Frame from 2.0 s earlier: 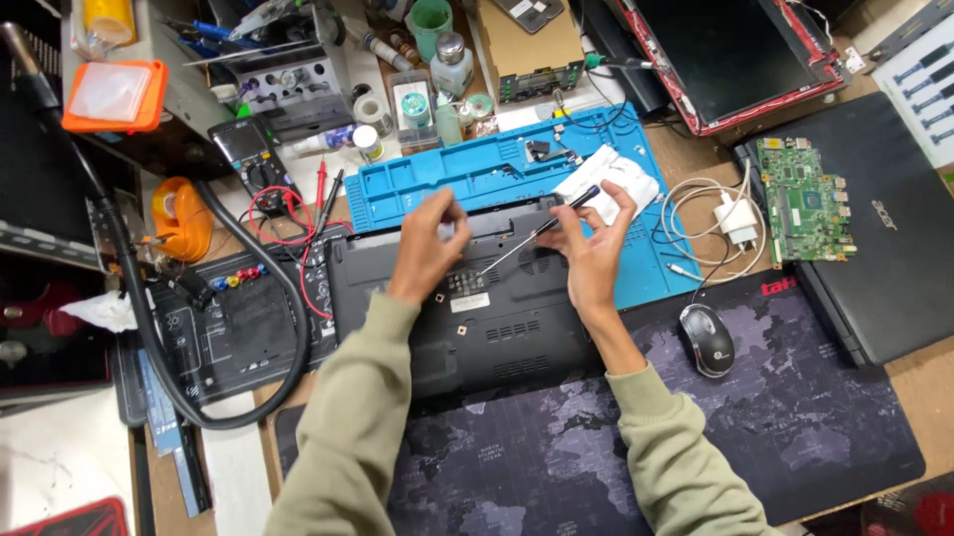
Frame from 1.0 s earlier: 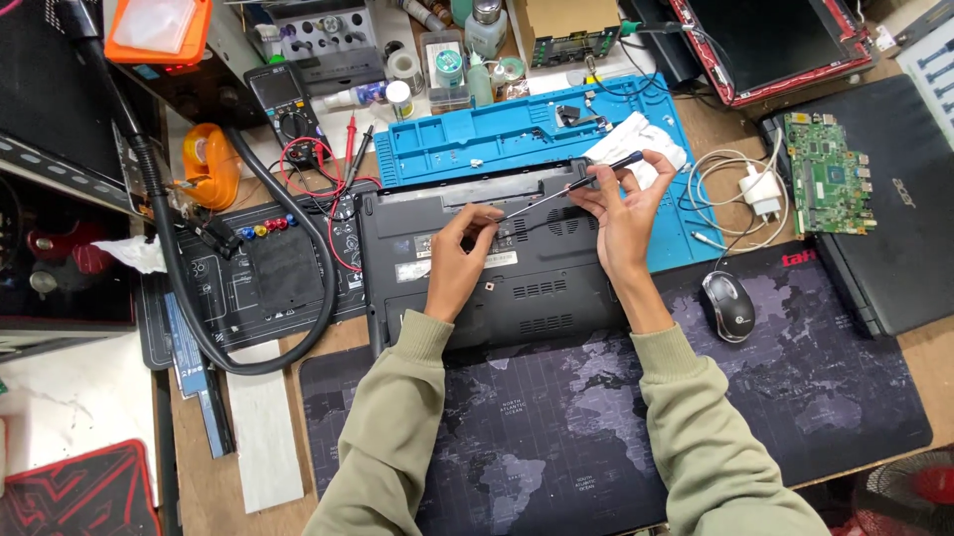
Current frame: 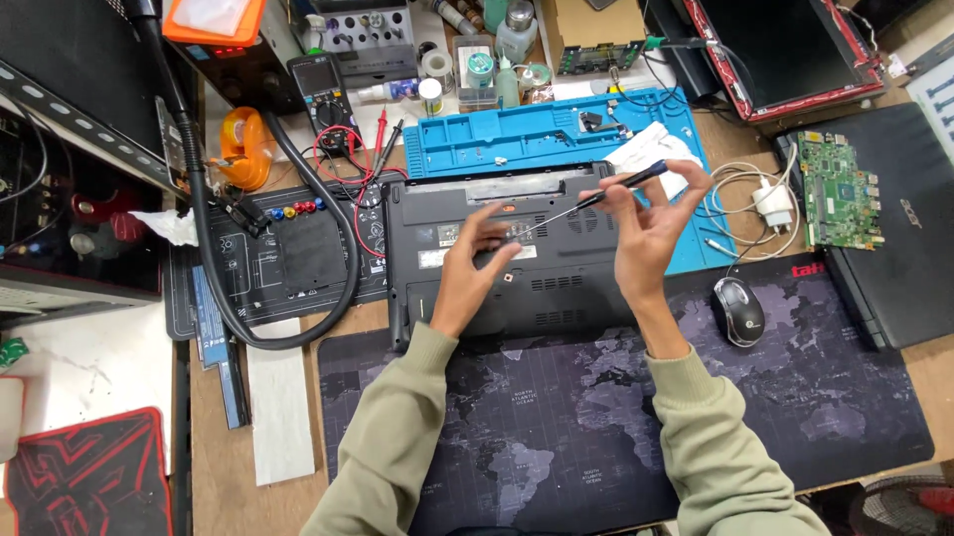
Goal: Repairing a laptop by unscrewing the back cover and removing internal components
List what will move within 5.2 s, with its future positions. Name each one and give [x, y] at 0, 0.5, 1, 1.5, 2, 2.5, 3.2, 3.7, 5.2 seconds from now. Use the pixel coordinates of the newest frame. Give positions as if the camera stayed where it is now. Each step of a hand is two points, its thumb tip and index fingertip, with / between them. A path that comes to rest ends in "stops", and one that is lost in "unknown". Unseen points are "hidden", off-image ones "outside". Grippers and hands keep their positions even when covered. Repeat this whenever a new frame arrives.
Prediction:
black-handled screwdriver: [593, 199] [521, 297] [533, 262] [534, 260] [529, 255] [520, 258] [520, 252] [520, 250] [532, 242]
left hand: [519, 246]/[499, 200] [524, 326]/[496, 278] [526, 328]/[495, 277] [525, 327]/[495, 277] [526, 328]/[495, 278] [526, 328]/[495, 277] [525, 327]/[495, 277] [526, 327]/[496, 276] [403, 213]/[398, 192]
right hand: [621, 184]/[672, 162] [526, 306]/[530, 324] [536, 262]/[551, 248] [535, 260]/[552, 246] [521, 260]/[545, 247] [511, 263]/[518, 254] [515, 248]/[538, 239] [516, 247]/[529, 239] [545, 231]/[559, 215]

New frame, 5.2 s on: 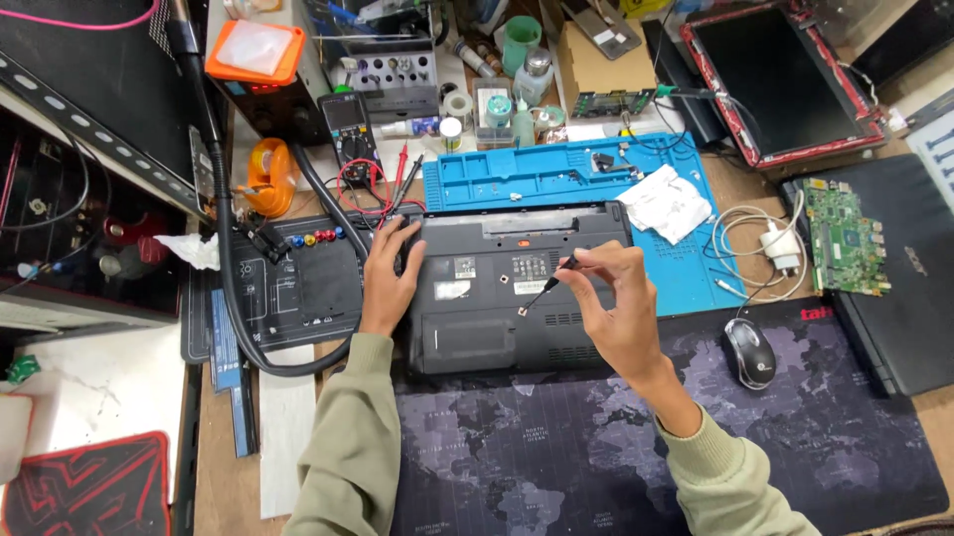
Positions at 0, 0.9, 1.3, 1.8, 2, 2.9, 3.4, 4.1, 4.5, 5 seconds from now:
black Acer laptop: [522, 290] [522, 290] [522, 290] [522, 290] [522, 290] [522, 290] [520, 294] [526, 292] [533, 252] [529, 232]
black-handled screwdriver: [553, 281] [363, 90] [344, 76] hidden hidden hidden hidden hidden hidden hidden
small black plastic corner piece: [602, 161] [602, 161] [602, 161] [602, 161] [603, 162] [604, 165] [637, 315] [686, 308] [721, 262] [706, 259]
left hand: [422, 246]/[419, 226] [413, 241]/[416, 218] [409, 239]/[415, 217] [411, 241]/[417, 219] [414, 242]/[420, 220] [482, 386]/[449, 321] [477, 380]/[432, 328] [454, 373]/[448, 324] [461, 290]/[414, 250] [458, 259]/[416, 224]
right hand: [566, 271]/[580, 257] [362, 100]/[365, 97] [352, 92]/[345, 85] [440, 126]/[418, 114] [542, 146]/[536, 138] [615, 157]/[610, 162] [645, 320]/[630, 316] [698, 314]/[688, 303] [734, 259]/[720, 261] [703, 275]/[715, 261]

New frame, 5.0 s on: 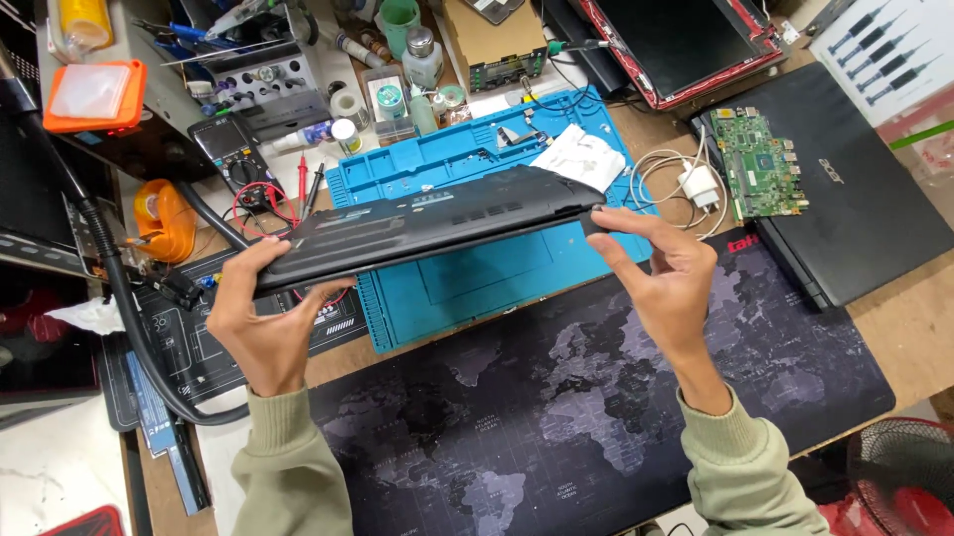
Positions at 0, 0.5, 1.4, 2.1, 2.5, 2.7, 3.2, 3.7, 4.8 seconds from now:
black Acer laptop: [432, 223] [429, 219] [420, 220] [418, 219] [421, 220] [421, 220] [423, 216] [421, 215] [448, 278]
small black plastic corner piece: [592, 220] [584, 185] [563, 182] [557, 178] [559, 179] [565, 184] [572, 181] [567, 173] hidden
left hand: [348, 271]/[289, 246] [343, 261]/[285, 236] [344, 255]/[283, 230] [342, 254]/[281, 229] [342, 255]/[281, 231] [344, 259]/[284, 232] [342, 256]/[285, 230] [340, 252]/[284, 229] [382, 372]/[348, 345]
right hand: [592, 237]/[599, 221] [615, 189]/[586, 185] [576, 190]/[551, 194] [569, 187]/[550, 192] [566, 190]/[551, 186] [565, 210]/[563, 190] [560, 199]/[563, 190] [566, 188]/[567, 182] [554, 340]/[560, 304]

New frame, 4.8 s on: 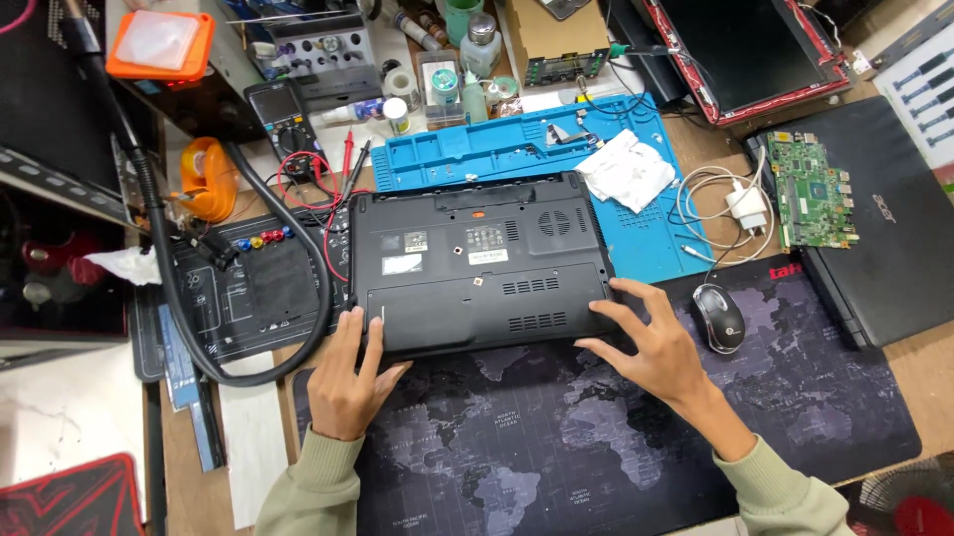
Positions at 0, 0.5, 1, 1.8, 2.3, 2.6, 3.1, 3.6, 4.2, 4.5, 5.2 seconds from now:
black laptop battery with blue label: [191, 387] [191, 387] [191, 387] [198, 362] [160, 346] [117, 393] [337, 387] [434, 362] [465, 203] stops
left hand: [407, 353]/[378, 322] [411, 360]/[387, 331] [400, 358]/[379, 330] [218, 371]/[178, 343] [184, 388]/[146, 367] [138, 443]/[100, 418] [332, 390]/[347, 362] [437, 349]/[449, 352] [352, 216]/[355, 194] [390, 215]/[382, 181] [389, 216]/[386, 189]
right hand: [583, 343]/[595, 307] [569, 347]/[583, 282] [484, 319]/[508, 259] [295, 438]/[280, 428] [296, 443]/[278, 432] [297, 449]/[274, 437] [357, 389]/[340, 382] [458, 374]/[432, 340] [489, 226]/[486, 189] [470, 208]/[466, 178] [466, 209]/[460, 180]

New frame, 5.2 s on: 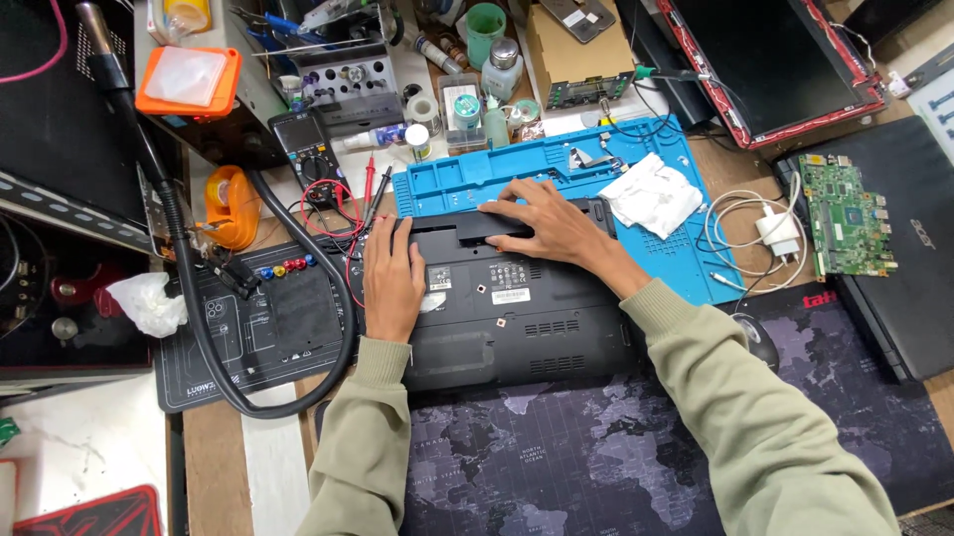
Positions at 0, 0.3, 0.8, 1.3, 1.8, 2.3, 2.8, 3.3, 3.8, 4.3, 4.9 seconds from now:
black Acer laptop: [504, 301] [504, 301] [504, 301] [504, 301] [504, 301] [504, 301] [504, 301] [504, 299] [509, 309] [519, 405] [486, 464]
black laptop battery with blue label: [489, 226] [487, 223] [489, 230] [493, 228] [493, 228] [493, 228] [493, 228] [493, 228] [507, 231] [522, 405] hidden
left hand: [412, 247]/[409, 220] [412, 246]/[408, 217] [420, 257]/[422, 226] [453, 270]/[476, 240] [450, 262]/[472, 240] [458, 267]/[470, 235] [475, 270]/[473, 229] [512, 219]/[487, 215] [555, 242]/[492, 221] [574, 433]/[513, 388] outside
right hand: [490, 241]/[484, 211] [490, 235]/[488, 210] [502, 276]/[502, 219] [525, 278]/[530, 231] [512, 261]/[527, 231] [517, 260]/[533, 232] [517, 301]/[533, 261] [543, 389]/[502, 396] [568, 398]/[513, 398] [570, 397]/[525, 404] [612, 384]/[569, 398]

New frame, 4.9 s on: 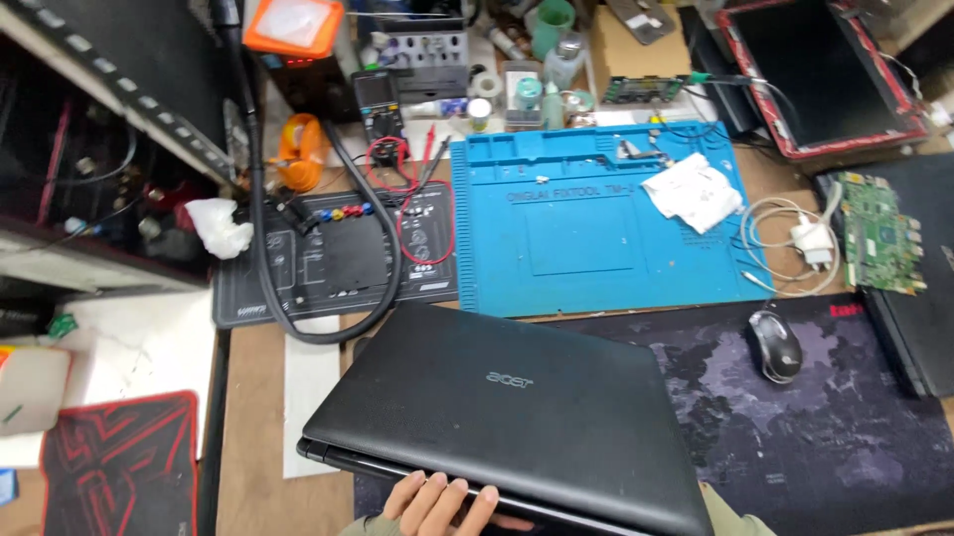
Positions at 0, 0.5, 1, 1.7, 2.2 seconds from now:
black Acer laptop: [507, 417] [464, 442] [425, 446] [230, 475] [159, 443]
left hand: [531, 528]/[487, 491] outside/[297, 501] outside/[324, 503] [139, 449]/[132, 456] [77, 398]/[63, 412]
right hand: [634, 362]/[590, 371] [529, 390]/[511, 381] [488, 428]/[469, 374] [294, 480]/[313, 485] [204, 454]/[229, 468]

